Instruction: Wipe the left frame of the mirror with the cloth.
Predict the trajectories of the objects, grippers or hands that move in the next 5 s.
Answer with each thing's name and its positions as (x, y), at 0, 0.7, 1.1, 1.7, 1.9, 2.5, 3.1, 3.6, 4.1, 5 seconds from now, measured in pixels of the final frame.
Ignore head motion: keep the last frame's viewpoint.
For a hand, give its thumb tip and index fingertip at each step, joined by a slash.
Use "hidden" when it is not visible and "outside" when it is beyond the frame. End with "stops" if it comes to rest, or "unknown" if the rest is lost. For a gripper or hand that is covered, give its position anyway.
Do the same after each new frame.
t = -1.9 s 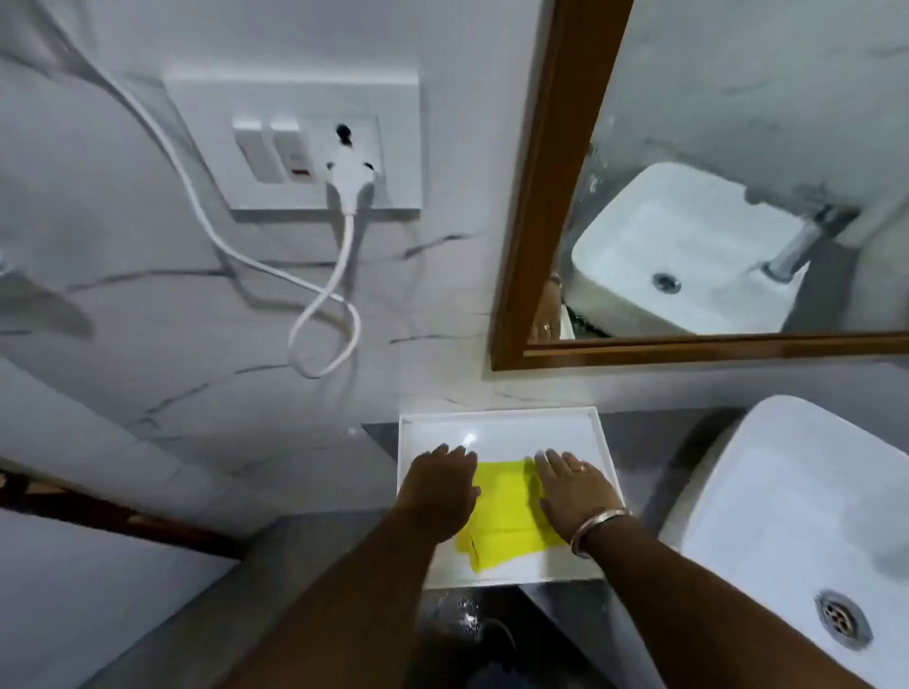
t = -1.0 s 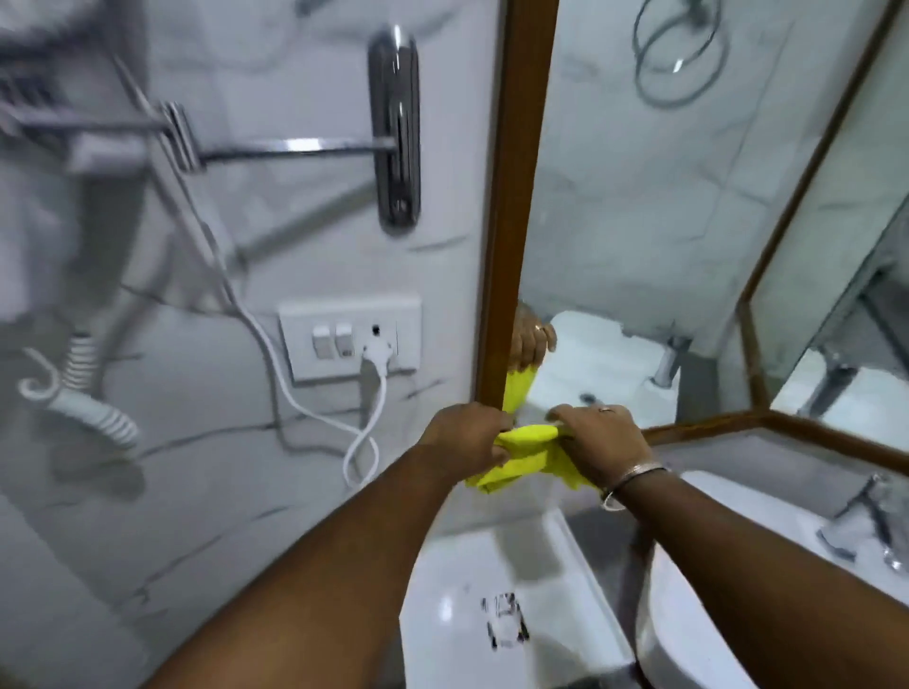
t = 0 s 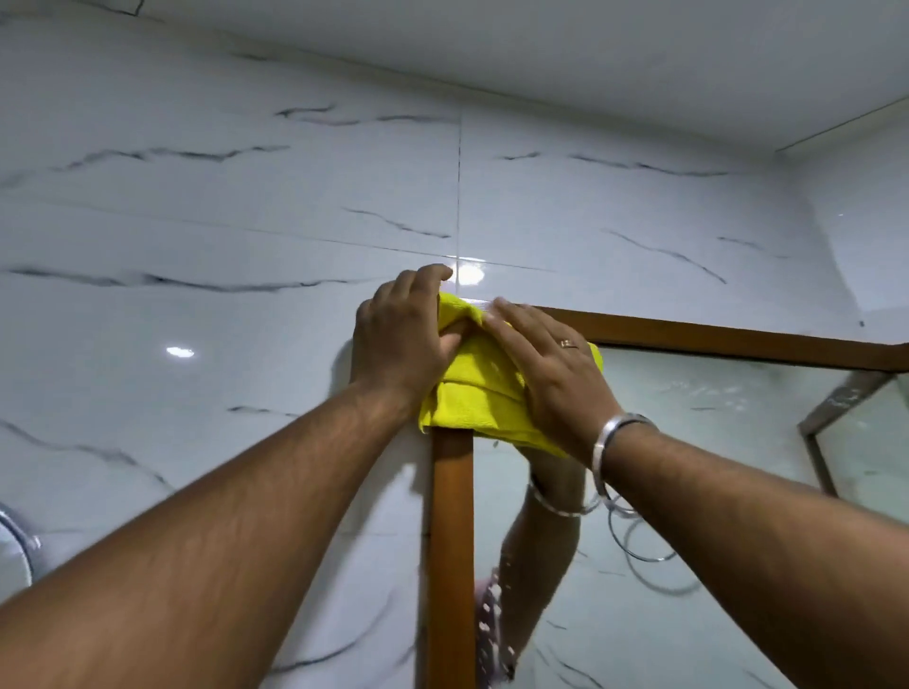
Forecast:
yellow cloth: (494, 381) (491, 364) (487, 457) (474, 494) (477, 359) (474, 371) (481, 396) (473, 523) (477, 653) (488, 548)
left hand: (463, 330)/(445, 276) (415, 427)/(398, 363) (421, 422)/(401, 359) (405, 481)/(390, 406) (410, 475)/(390, 406) (410, 476)/(392, 405) (408, 477)/(392, 408) (400, 525)/(382, 439) (389, 585)/(381, 496) (388, 601)/(382, 514)
right hand: (516, 356)/(489, 313) (500, 398)/(499, 339) (504, 487)/(509, 425) (491, 522)/(487, 455) (481, 388)/(486, 328) (486, 385)/(488, 334) (487, 411)/(501, 349) (485, 546)/(486, 470) outside/(477, 608) (486, 585)/(499, 502)

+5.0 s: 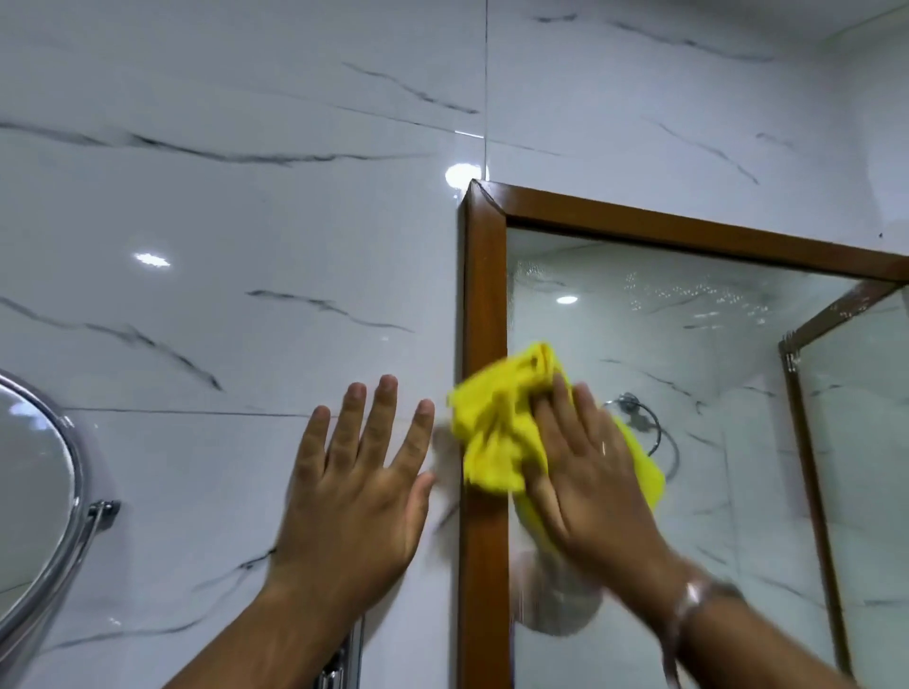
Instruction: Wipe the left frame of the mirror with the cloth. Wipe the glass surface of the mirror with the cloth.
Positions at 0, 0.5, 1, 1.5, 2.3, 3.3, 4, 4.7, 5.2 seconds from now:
yellow cloth: (525, 429) (519, 506) (511, 463) outside outside (513, 524) outside outside outside
left hand: (424, 477)/(413, 401) (415, 533)/(389, 445) outside outside/(419, 688) outside outside outside outside outside
right hand: (520, 462)/(529, 392) (517, 559)/(528, 467) (518, 509)/(527, 432) outside outside (517, 576)/(529, 494) outside unknown

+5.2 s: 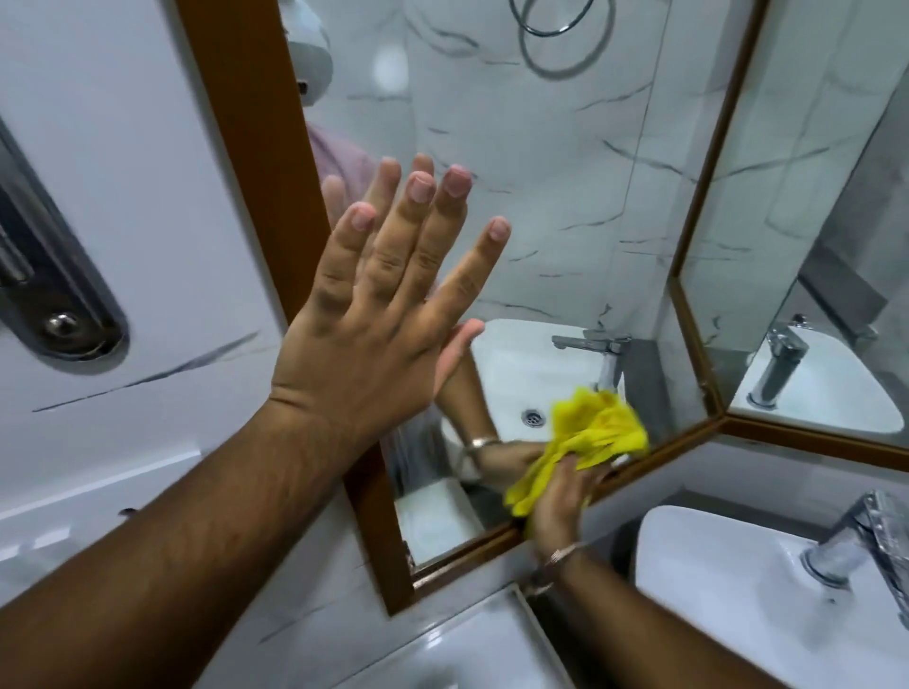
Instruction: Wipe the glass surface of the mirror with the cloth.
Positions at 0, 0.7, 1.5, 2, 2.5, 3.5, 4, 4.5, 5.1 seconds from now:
yellow cloth: (585, 438) (520, 470) (745, 349) (778, 287) (844, 158) outside outside outside outside
left hand: (473, 310)/(491, 207) (470, 289)/(492, 183) (493, 304)/(488, 183) (503, 152)/outside (505, 168)/outside outside unknown
right hand: (586, 446)/(620, 440) (515, 451)/(546, 462) (747, 340)/(734, 334) (762, 296)/(781, 289) (835, 154)/(815, 154) outside outside outside outside

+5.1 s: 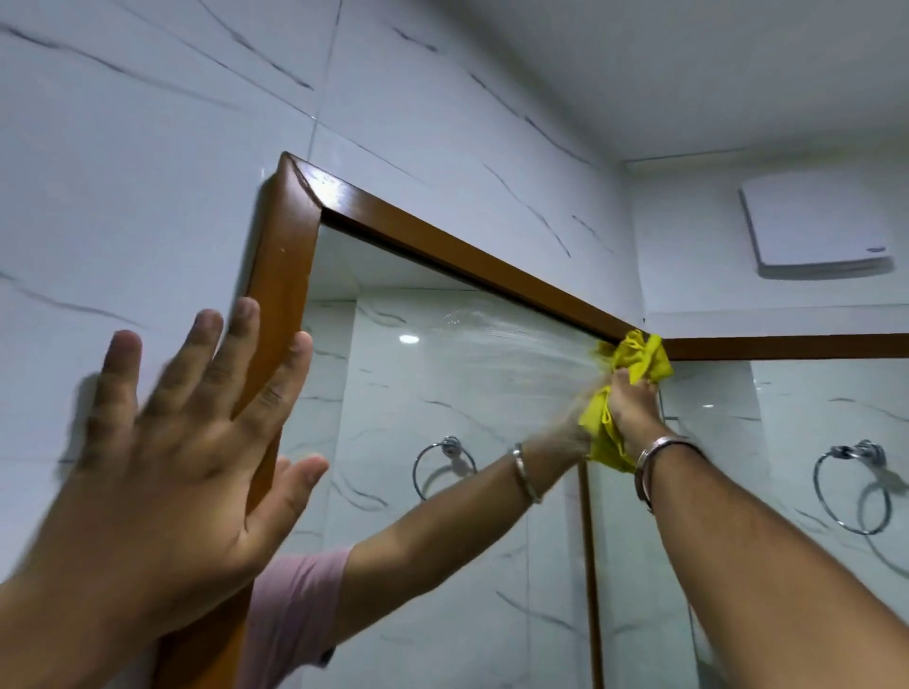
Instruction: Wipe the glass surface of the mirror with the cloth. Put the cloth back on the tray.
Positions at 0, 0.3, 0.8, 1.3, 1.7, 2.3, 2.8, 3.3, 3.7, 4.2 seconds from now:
yellow cloth: (629, 376) (548, 328) (309, 485) (328, 289) outside outside hidden hidden hidden hidden
left hand: (320, 458)/(301, 336) (314, 451)/(277, 328) (201, 556)/(148, 420) (200, 523)/(178, 416) outside unknown
right hand: (620, 370)/(632, 380) (534, 328)/(549, 319) (282, 567)/(283, 462) (319, 336)/(327, 265) outside unknown

